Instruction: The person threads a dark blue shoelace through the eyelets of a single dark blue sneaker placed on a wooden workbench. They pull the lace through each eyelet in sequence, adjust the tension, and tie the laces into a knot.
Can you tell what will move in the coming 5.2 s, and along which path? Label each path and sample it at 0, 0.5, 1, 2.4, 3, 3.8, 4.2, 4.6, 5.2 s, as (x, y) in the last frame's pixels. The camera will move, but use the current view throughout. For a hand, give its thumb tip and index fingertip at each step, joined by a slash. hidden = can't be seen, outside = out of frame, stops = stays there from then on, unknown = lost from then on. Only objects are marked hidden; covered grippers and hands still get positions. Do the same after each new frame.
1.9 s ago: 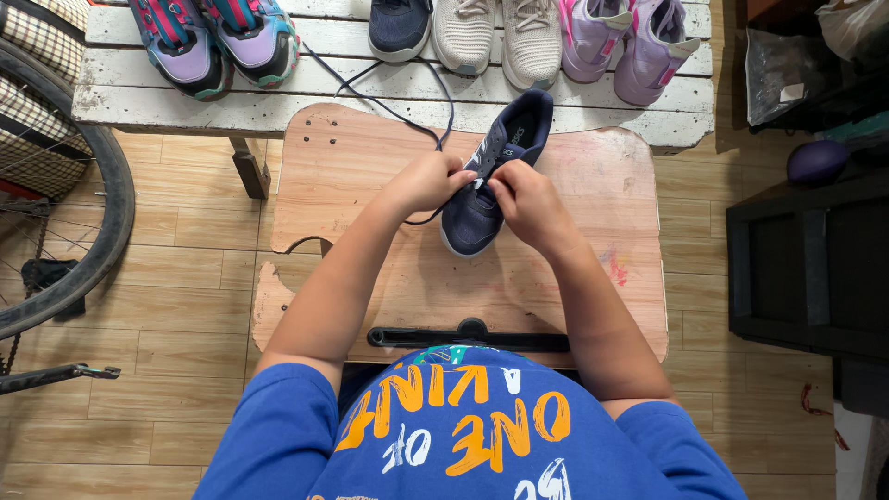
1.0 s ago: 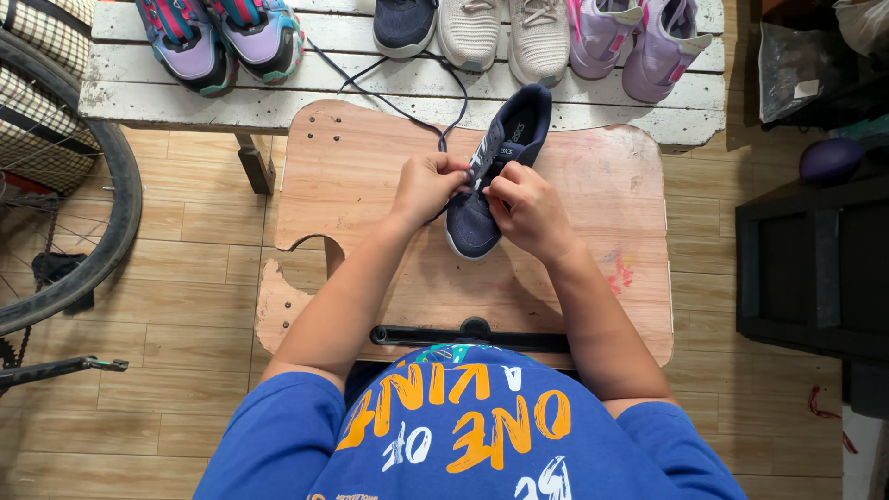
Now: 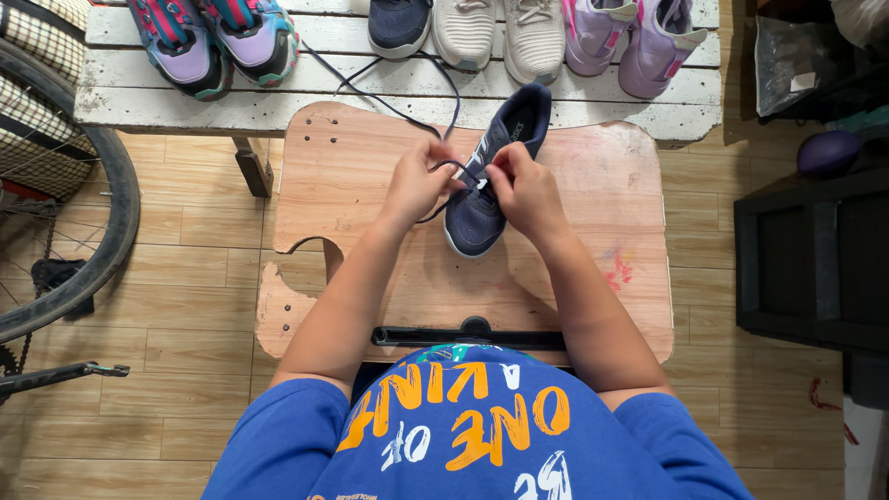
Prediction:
dark blue shoelace: (456, 167) (443, 162) (424, 146) (499, 196) (503, 182) (511, 193) (512, 200) (509, 202) (525, 185)
left hand: (453, 165)/(449, 153) (460, 197)/(455, 191) (484, 180)/(473, 186) (471, 173)/(491, 216) (501, 193)/(508, 180) (508, 196)/(509, 191) (501, 202)/(506, 195) (503, 196)/(502, 175) (492, 178)/(511, 164)
right hand: (490, 166)/(500, 161) (499, 169)/(496, 163) (480, 189)/(480, 168) (546, 158)/(540, 161) (531, 165)/(517, 169) (521, 186)/(520, 202) (521, 200)/(520, 205) (514, 208)/(519, 203) (654, 160)/(642, 164)

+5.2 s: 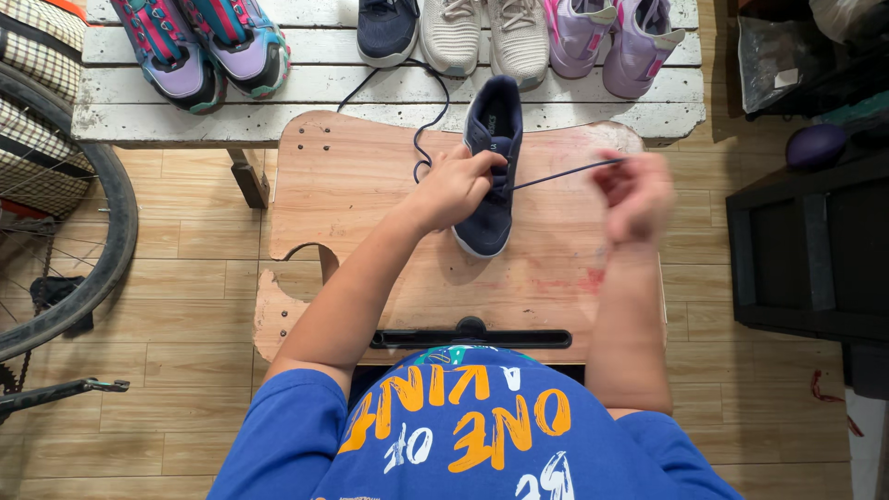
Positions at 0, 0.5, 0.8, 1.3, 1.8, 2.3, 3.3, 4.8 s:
dark blue sneaker: (490, 167) (487, 167) (474, 175) (475, 176) stops
dark blue shoelace: (517, 186) (490, 198) (497, 197) stops
left hand: (484, 180)/(502, 166) (487, 158)/(498, 161) (476, 157)/(487, 167) (467, 164)/(487, 172) (467, 167)/(486, 168) (467, 198)/(471, 188) (488, 196)/(481, 192) (487, 174)/(476, 169)
right hand: (642, 157)/(631, 161) (499, 197)/(509, 206) (617, 154)/(614, 177) (538, 180)/(544, 198) (531, 177)/(535, 191) (527, 174)/(554, 166) (502, 201)/(505, 196) (511, 181)/(509, 195)

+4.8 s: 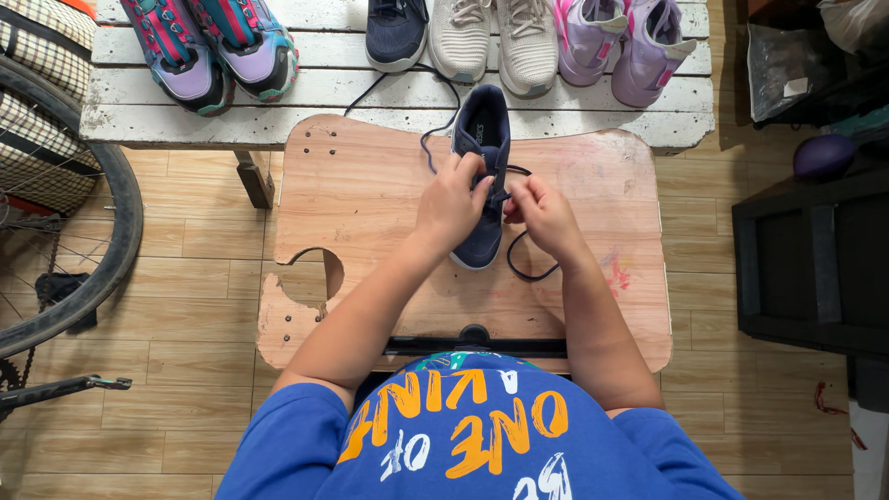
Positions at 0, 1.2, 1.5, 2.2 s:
left hand: (490, 178)/(479, 172) (462, 197)/(459, 204) (461, 202)/(455, 208) (518, 210)/(514, 195)

